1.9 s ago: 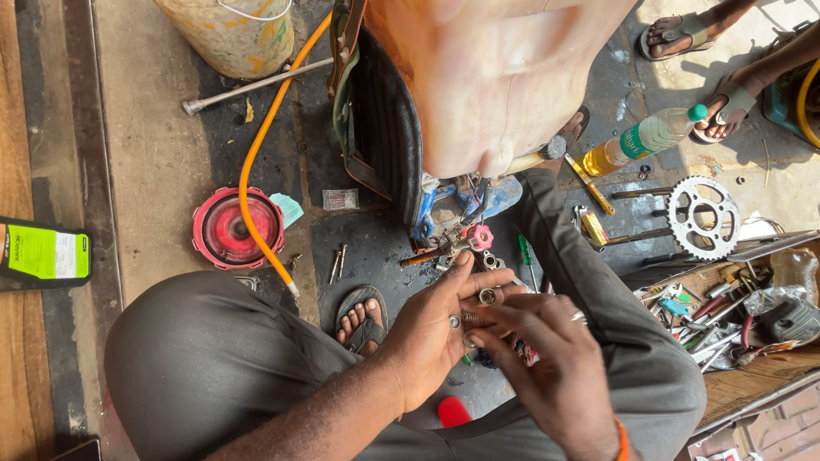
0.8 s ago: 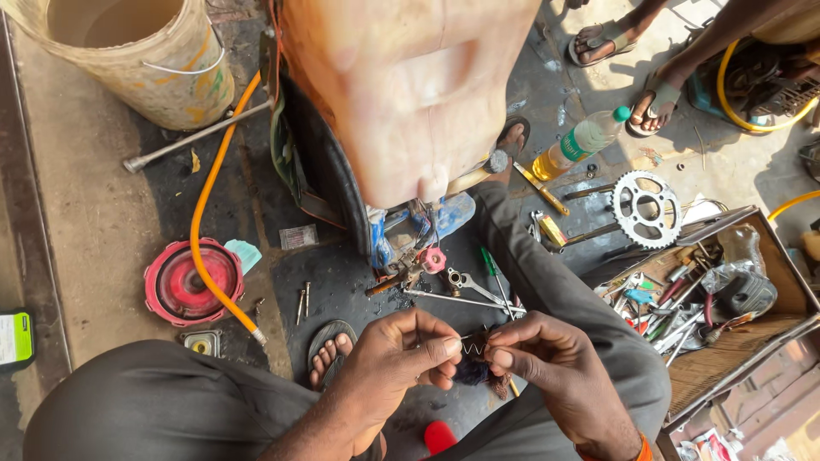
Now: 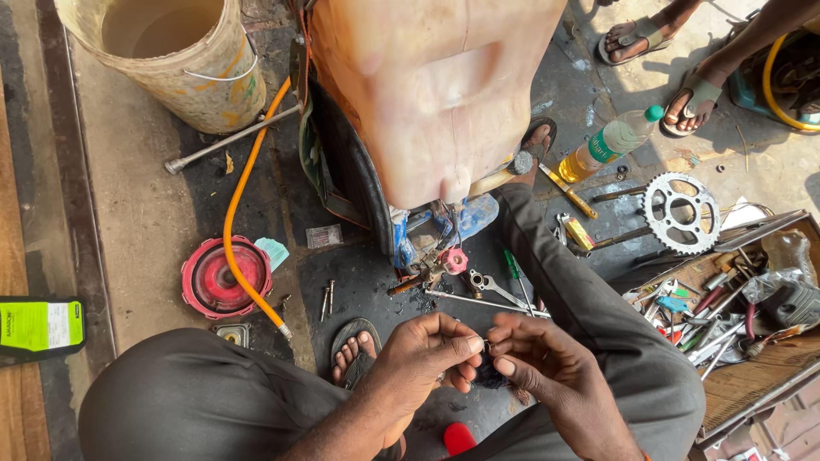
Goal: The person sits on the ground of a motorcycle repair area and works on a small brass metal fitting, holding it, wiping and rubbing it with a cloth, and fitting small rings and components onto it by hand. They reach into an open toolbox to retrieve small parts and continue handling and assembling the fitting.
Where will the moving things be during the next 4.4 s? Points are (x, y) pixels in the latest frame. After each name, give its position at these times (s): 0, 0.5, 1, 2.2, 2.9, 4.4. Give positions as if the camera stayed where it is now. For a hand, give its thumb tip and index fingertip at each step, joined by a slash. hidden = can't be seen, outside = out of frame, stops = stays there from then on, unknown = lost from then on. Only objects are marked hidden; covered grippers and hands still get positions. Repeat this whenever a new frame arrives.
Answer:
small metal coil spring: (487, 347) (494, 355) (493, 354) (466, 340) hidden hidden
small round brass fitting: hidden hidden hidden (450, 336) (455, 340) (461, 323)
small metal valve disc: hidden hidden hidden (425, 350) (427, 353) (480, 329)
left hand: (474, 341)/(473, 345) (480, 351)/(485, 349) (470, 348)/(472, 352) (424, 285)/(471, 309) (435, 300)/(474, 315) (454, 324)/(471, 315)
right hand: (512, 363)/(503, 333) (511, 362)/(505, 350) (531, 353)/(522, 348) (481, 362)/(481, 339) (464, 362)/(468, 338) (488, 341)/(485, 324)

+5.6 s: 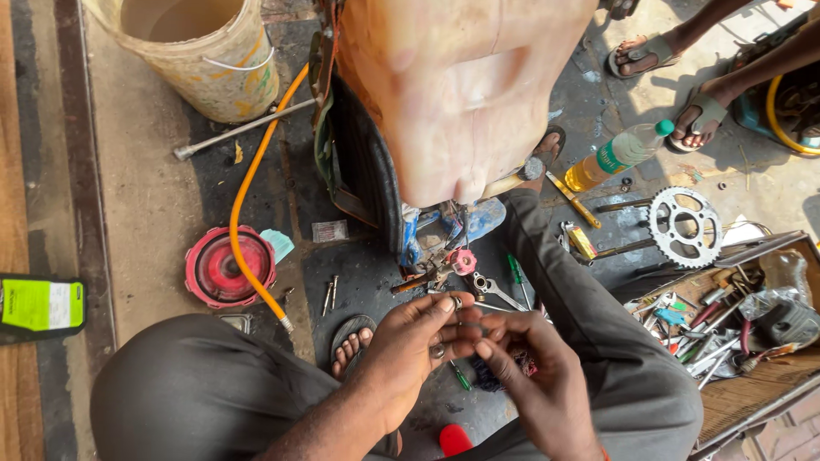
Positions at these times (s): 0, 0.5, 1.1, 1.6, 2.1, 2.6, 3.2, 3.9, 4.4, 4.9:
small round brass fitting: (455, 303) (460, 313) (466, 324) hidden hidden hidden (541, 381) hidden hidden hidden
small clear plastic parts packet: hidden hidden hidden hidden outside outside (572, 372) (495, 353) (501, 348) (491, 356)
left hand: (448, 304)/(472, 307) (452, 308)/(473, 312) (451, 321)/(476, 331) (462, 335)/(482, 347) (423, 316)/(436, 321) (409, 298)/(418, 301) (542, 391)/(540, 384) (466, 335)/(474, 339) (466, 333)/(472, 344) (460, 331)/(473, 346)
right hand: (479, 351)/(483, 324) (449, 369)/(448, 354) (477, 353)/(469, 326) (483, 356)/(484, 344) (647, 417)/(710, 402) outside (568, 385)/(563, 358) (508, 322)/(497, 341) (516, 311)/(501, 338) (515, 334)/(484, 326)

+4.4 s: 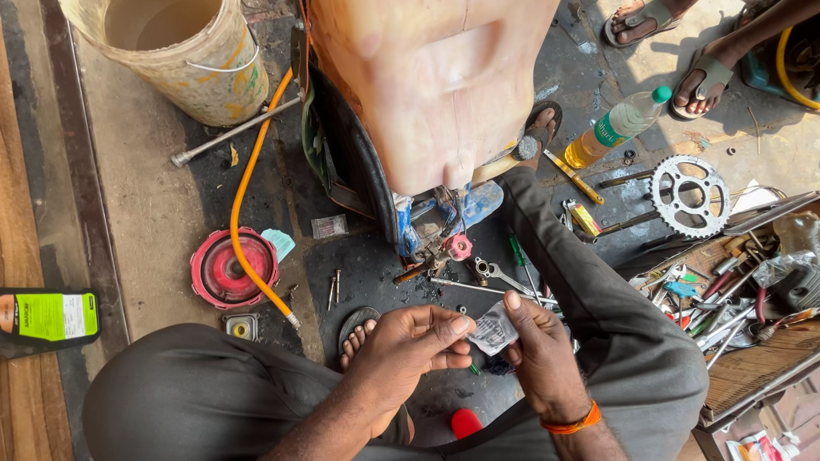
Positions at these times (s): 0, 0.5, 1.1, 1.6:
small clear plastic parts packet: (493, 329) (484, 338) stops
left hand: (458, 317)/(468, 327) (453, 315)/(468, 329) (445, 308)/(459, 326) (445, 315)/(450, 317)
right hand: (511, 291)/(498, 320) (512, 315)/(480, 309) (514, 300)/(479, 310) (505, 311)/(497, 314)

